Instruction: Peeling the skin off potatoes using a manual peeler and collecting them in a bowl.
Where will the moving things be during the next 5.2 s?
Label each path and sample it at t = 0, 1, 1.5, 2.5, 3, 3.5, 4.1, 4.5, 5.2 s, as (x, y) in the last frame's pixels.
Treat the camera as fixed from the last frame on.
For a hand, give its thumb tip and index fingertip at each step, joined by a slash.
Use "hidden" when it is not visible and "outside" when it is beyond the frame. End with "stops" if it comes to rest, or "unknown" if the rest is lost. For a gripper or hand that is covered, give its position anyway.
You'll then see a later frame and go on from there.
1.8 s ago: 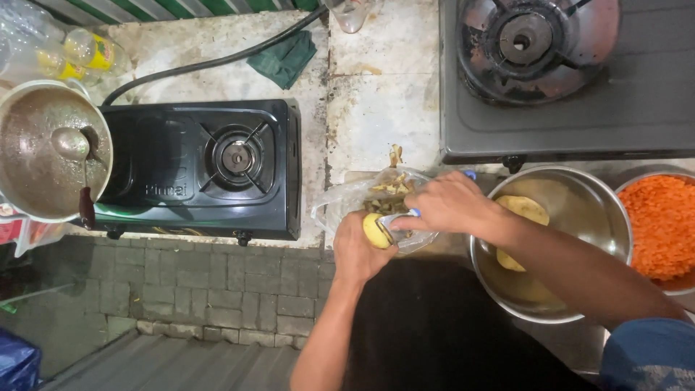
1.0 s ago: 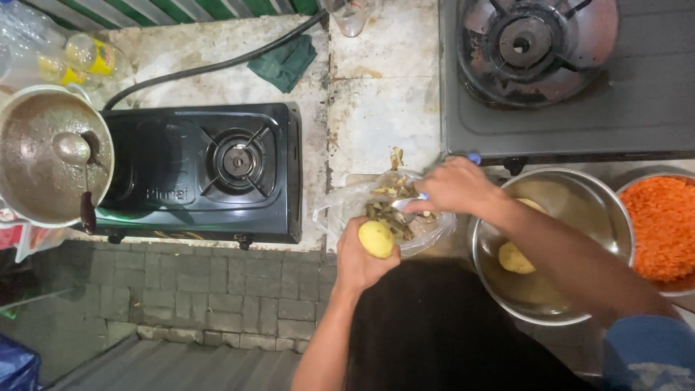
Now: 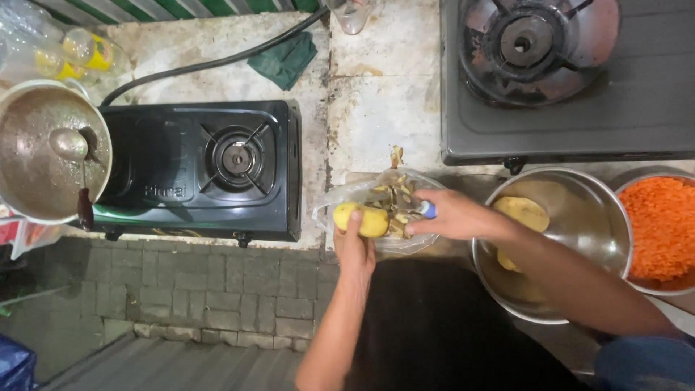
yellow potato: (361, 220) (383, 228) (381, 231) (377, 233) (376, 234) (379, 238) (374, 234) (371, 231) (366, 233)
blue-handled peeler: (428, 210) (434, 200) (415, 199) (416, 190) (416, 200) (437, 181) (411, 197) (421, 189) (430, 186)
left hand: (360, 209)/(349, 206) (404, 250)/(389, 222) (396, 247)/(384, 221) (381, 250)/(369, 214) (369, 252)/(361, 213) (372, 258)/(363, 217) (378, 247)/(364, 214) (379, 242)/(364, 211) (368, 225)/(357, 207)
right hand: (406, 230)/(419, 212) (412, 221)/(432, 212) (388, 225)/(417, 213) (383, 213)/(418, 208) (385, 214)/(417, 211) (404, 202)/(439, 192) (385, 219)/(413, 207) (391, 207)/(418, 201) (397, 200)/(425, 202)

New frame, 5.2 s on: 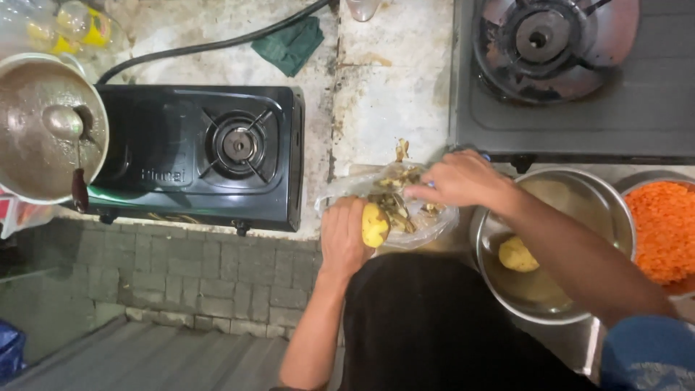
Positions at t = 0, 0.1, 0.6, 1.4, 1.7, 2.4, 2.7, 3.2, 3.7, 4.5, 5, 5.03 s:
yellow potato: (374, 226) (375, 225) (376, 233) (379, 237) (381, 239) (382, 237) (379, 232) (378, 235) (376, 237) (382, 240) (377, 231) (377, 231)
blue-handled peeler: (440, 181) (433, 189) (442, 182) (440, 179) (416, 204) (433, 190) (424, 205) (430, 200) (444, 193) (442, 201) (452, 191) (450, 194)
left hand: (376, 218)/(365, 200) (374, 217)/(368, 200) (386, 227)/(369, 205) (398, 236)/(378, 207) (403, 242)/(389, 208) (400, 236)/(385, 209) (399, 233)/(380, 207) (396, 238)/(379, 208) (397, 248)/(380, 211) (400, 249)/(385, 214) (393, 251)/(381, 204) (393, 251)/(382, 203)
right hand: (405, 194)/(433, 197) (403, 199)/(428, 207) (408, 197)/(439, 197) (410, 206)/(444, 194) (392, 230)/(425, 217) (404, 209)/(436, 206) (391, 224)/(424, 216) (401, 213)/(432, 214) (412, 205)/(443, 209) (410, 211)/(443, 217) (419, 202)/(444, 204) (417, 204)/(443, 206)

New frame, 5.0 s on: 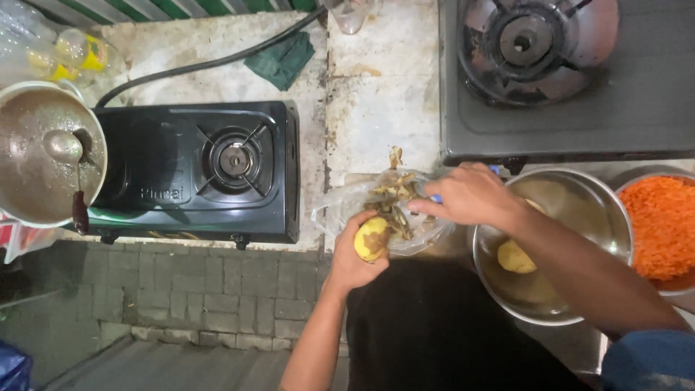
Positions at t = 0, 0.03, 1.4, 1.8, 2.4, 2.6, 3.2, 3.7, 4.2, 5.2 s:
blue-handled peeler: (443, 195) (441, 198) (428, 202) (415, 210) (433, 190) (425, 204) (442, 186) (420, 212) (428, 204) (416, 209)
left hand: (388, 258)/(374, 211) (388, 258)/(374, 210) (384, 247)/(372, 209) (394, 246)/(375, 202) (385, 250)/(373, 213) (388, 253)/(376, 216) (395, 266)/(382, 229) (389, 263)/(377, 227) (387, 261)/(372, 225) (386, 253)/(378, 212)
right hand: (410, 208)/(436, 208) (409, 210)/(435, 211) (402, 220)/(431, 217) (389, 227)/(416, 222) (406, 207)/(432, 205) (400, 217)/(427, 217) (418, 205)/(443, 195) (393, 231)/(428, 222) (402, 220)/(431, 214) (389, 226)/(417, 223)

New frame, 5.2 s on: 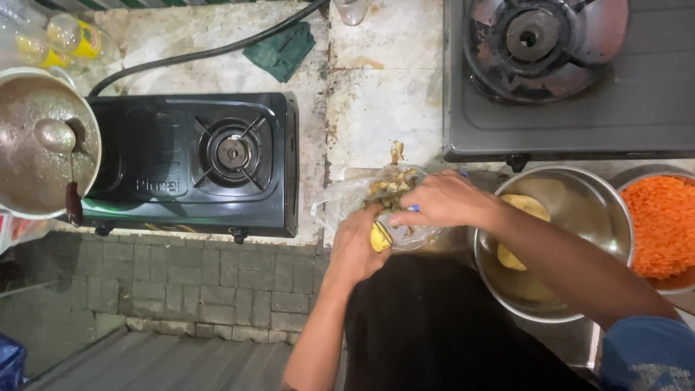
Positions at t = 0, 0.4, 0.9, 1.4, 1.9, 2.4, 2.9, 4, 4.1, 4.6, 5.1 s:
yellow potato: (379, 236) (385, 240) (377, 235) (380, 228) (374, 225) (381, 227) (379, 218) (376, 216) (379, 216) (386, 227) (380, 224)
blue-handled peeler: (419, 205) (421, 200) (447, 180) (426, 213) (427, 211) (443, 196) (422, 211) (425, 188) (420, 194) (422, 207) (427, 197)
left hand: (388, 249)/(380, 207) (393, 250)/(384, 216) (382, 246)/(373, 212) (390, 245)/(375, 206) (385, 242)/(367, 212) (391, 246)/(372, 211) (386, 247)/(365, 206) (382, 232)/(357, 198) (381, 229)/(360, 198) (401, 247)/(368, 205) (393, 241)/(381, 211)
right hand: (392, 222)/(420, 219) (397, 224)/(426, 210) (418, 200)/(453, 193) (397, 228)/(425, 222) (397, 229)/(420, 217) (409, 208)/(436, 207) (390, 227)/(417, 222) (420, 216)/(422, 188) (401, 217)/(413, 190) (399, 232)/(399, 204) (406, 215)/(421, 204)

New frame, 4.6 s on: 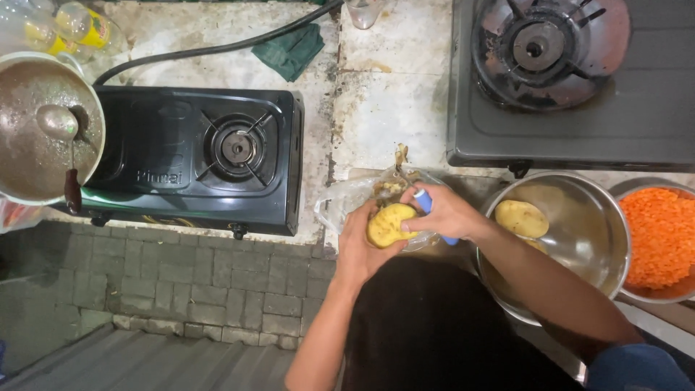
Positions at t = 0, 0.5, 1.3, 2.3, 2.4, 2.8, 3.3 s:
yellow potato: (391, 225) (384, 222) (382, 221) (368, 216) (367, 216) (372, 226) (523, 240)
blue-handled peeler: (428, 206) (433, 196) (427, 197) (445, 232) (433, 239) (446, 258) (602, 314)
left hand: (405, 245)/(374, 202) (397, 238)/(385, 209) (398, 238)/(384, 218) (368, 219)/(359, 201) (364, 214)/(359, 198) (377, 227)/(363, 208) (528, 264)/(515, 229)
right hand: (404, 230)/(404, 203) (411, 213)/(426, 203) (405, 213)/(427, 207) (438, 243)/(432, 218) (430, 244)/(419, 222) (438, 264)/(434, 248) (605, 296)/(617, 280)

